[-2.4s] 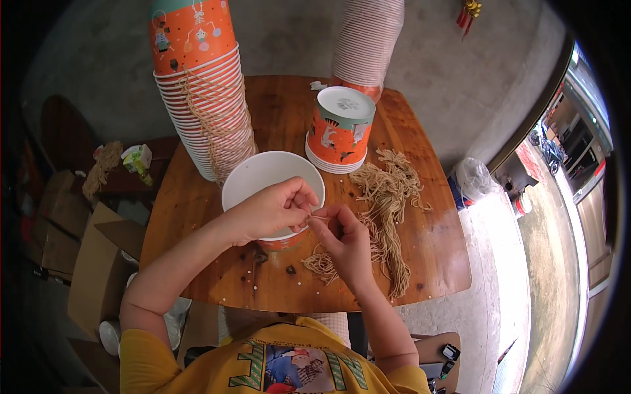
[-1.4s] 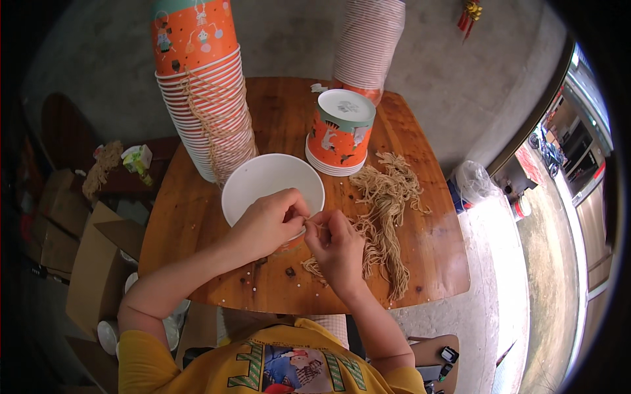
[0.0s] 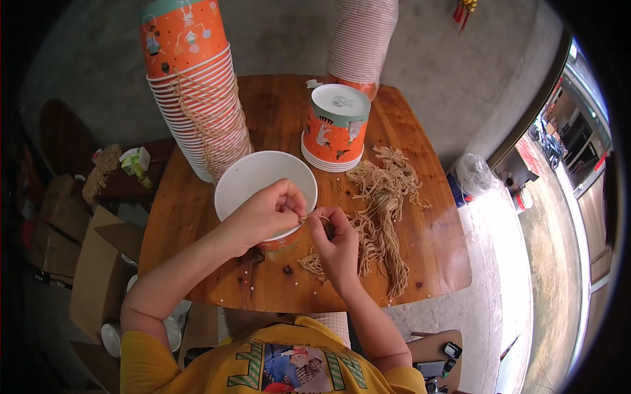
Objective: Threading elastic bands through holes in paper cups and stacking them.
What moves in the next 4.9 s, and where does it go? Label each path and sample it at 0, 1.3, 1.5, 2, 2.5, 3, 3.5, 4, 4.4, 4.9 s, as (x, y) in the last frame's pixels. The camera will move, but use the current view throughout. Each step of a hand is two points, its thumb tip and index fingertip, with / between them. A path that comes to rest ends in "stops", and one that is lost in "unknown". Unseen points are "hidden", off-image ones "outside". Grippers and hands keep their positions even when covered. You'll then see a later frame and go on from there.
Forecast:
left hand: (300, 220)/(300, 208) (298, 209)/(299, 202) (298, 209)/(300, 202) (301, 207)/(301, 201) (301, 207)/(302, 201) (302, 209)/(303, 203) (302, 209)/(302, 202) (303, 210)/(306, 202) (304, 222)/(305, 216) (293, 214)/(290, 215)
right hand: (311, 219)/(312, 218) (310, 223)/(318, 217) (309, 225)/(315, 215) (313, 218)/(312, 213) (312, 221)/(316, 216) (322, 211)/(314, 213) (315, 222)/(320, 215) (319, 220)/(319, 218) stops

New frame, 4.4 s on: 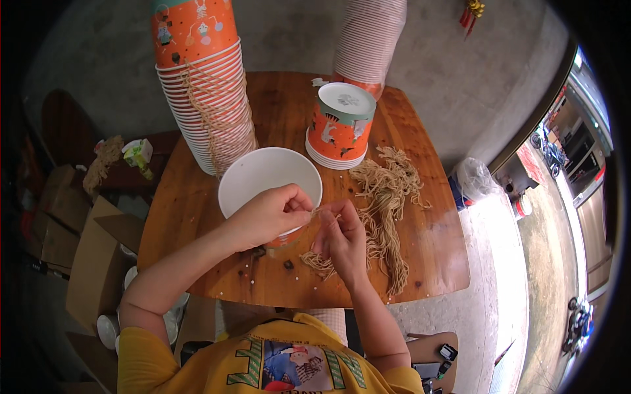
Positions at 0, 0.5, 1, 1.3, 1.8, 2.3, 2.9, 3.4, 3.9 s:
orange paper cup: (270, 193) (270, 193) (265, 191) (260, 188) (258, 188) (260, 188) (260, 188) (263, 189) (267, 185)
tan elastic band: (317, 210) (314, 215) (303, 225) (293, 231) (291, 230) (293, 223) (286, 228) (284, 250) (267, 255)
left hand: (307, 216)/(308, 211) (296, 209)/(294, 209) (291, 206)/(289, 205) (288, 208)/(290, 202) (284, 207)/(284, 203) (285, 208)/(285, 204) (283, 204)/(283, 201) (271, 245)/(277, 245) (267, 224)/(272, 229)
right hand: (325, 211)/(321, 214) (325, 215)/(322, 219) (315, 233)/(310, 235) (300, 247)/(295, 250) (305, 239)/(300, 238) (296, 233)/(296, 236) (290, 240)/(289, 242) (282, 277)/(279, 272) (275, 290)/(270, 283)

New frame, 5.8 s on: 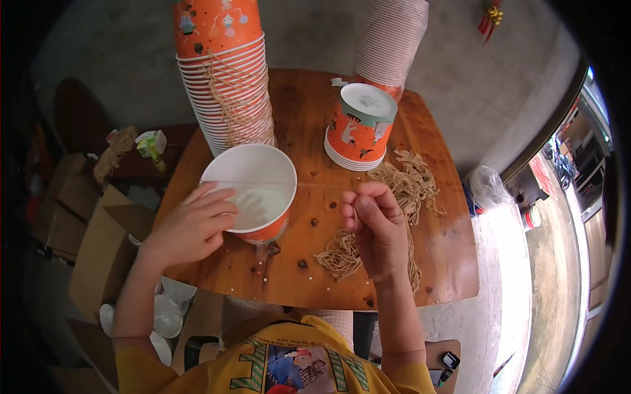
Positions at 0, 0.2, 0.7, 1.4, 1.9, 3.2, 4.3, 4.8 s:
tan elastic band: (311, 185) (289, 183) (294, 186) (313, 193) (296, 193) (286, 193) (287, 193) (287, 188)
left hand: (219, 228)/(226, 226) (196, 225)/(202, 227) (212, 204)/(216, 195) (294, 255)/(288, 253) (275, 263)/(275, 255) (261, 222)/(270, 209) (282, 211)/(286, 205) (294, 211)/(296, 214)
right hand: (364, 202)/(361, 190) (348, 194)/(345, 181) (347, 192)/(341, 181) (339, 206)/(342, 195) (285, 264)/(285, 244) (282, 231)/(289, 230) (297, 208)/(296, 203) (302, 196)/(301, 188)

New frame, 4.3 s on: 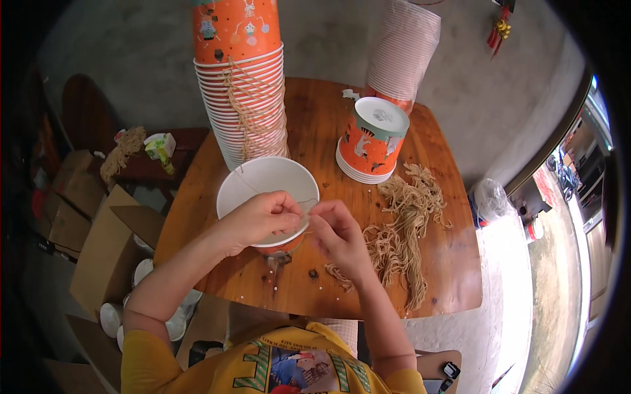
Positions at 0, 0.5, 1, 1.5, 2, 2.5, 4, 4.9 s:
tan elastic band: (304, 204) (304, 199) (314, 205) (308, 219) (314, 218) (307, 220) (311, 211) (312, 214)
left hand: (298, 221)/(301, 215) (311, 221)/(312, 224) (312, 216)/(310, 224) (303, 215)/(308, 213) (306, 222)/(308, 214) (300, 223)/(299, 219) (305, 224)/(306, 194) (307, 224)/(311, 197)
right hand: (313, 219)/(312, 214) (319, 208)/(319, 200) (317, 232)/(324, 225) (312, 233)/(312, 228) (313, 227)/(320, 225) (309, 230)/(317, 226) (316, 227)/(320, 219) (319, 227)/(320, 222)

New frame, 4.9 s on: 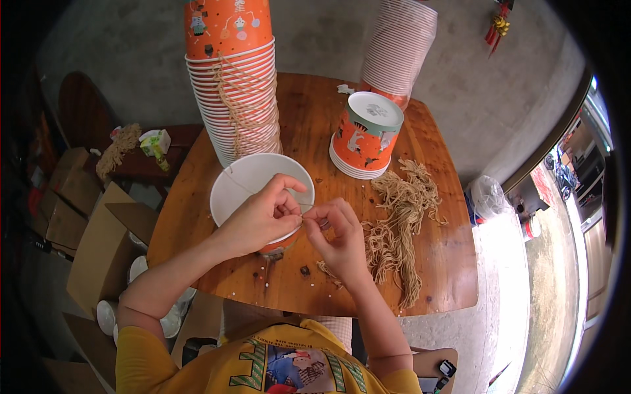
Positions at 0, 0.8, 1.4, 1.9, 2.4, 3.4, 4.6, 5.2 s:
orange paper cup: (262, 200) (263, 199) (258, 196) (252, 196) (252, 199) (267, 201) outside (234, 3)
tan elastic band: (303, 210) (298, 223) (293, 229) (266, 223) (263, 226) (300, 173) (280, 14) (280, 46)
left hand: (297, 221)/(302, 193) (291, 217)/(289, 214) (279, 234)/(280, 219) (244, 256)/(239, 247) (257, 249)/(260, 255) (228, 230)/(214, 197) outside (218, 7)/outside
right hand: (309, 223)/(311, 218) (306, 235)/(309, 235) (300, 247)/(302, 244) (272, 277)/(269, 269) (270, 288)/(260, 278) (307, 187)/(311, 185) outside (278, 23)/(280, 24)

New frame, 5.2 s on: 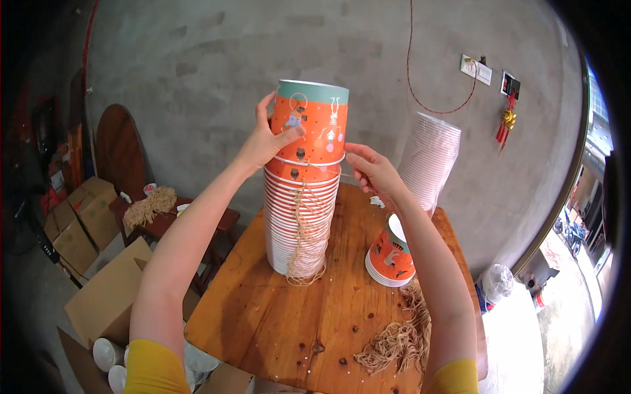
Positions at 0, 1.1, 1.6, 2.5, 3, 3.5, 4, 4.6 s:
orange paper cup: (311, 122) (304, 133) stops
orange paper cup: (392, 252) (392, 252) (393, 243) (412, 235) (424, 219) (440, 240) (452, 257) (440, 267)
orange paper cup: hidden hidden hidden (400, 266) (403, 249) (402, 242) (368, 258) (358, 293)
left hand: (306, 130)/(272, 96) (245, 174)/(236, 153) (364, 291)/(363, 274) (370, 285)/(371, 262) (388, 248)/(387, 238) (396, 238)/(399, 249) (329, 246)/(333, 253) (351, 321)/(354, 315)
right hand: (349, 155)/(345, 150) (393, 226)/(394, 208) (411, 241)/(415, 232) (422, 232)/(425, 222) (444, 225)/(449, 216) (469, 257)/(475, 258) (467, 287)/(465, 282) (449, 304)/(444, 305)

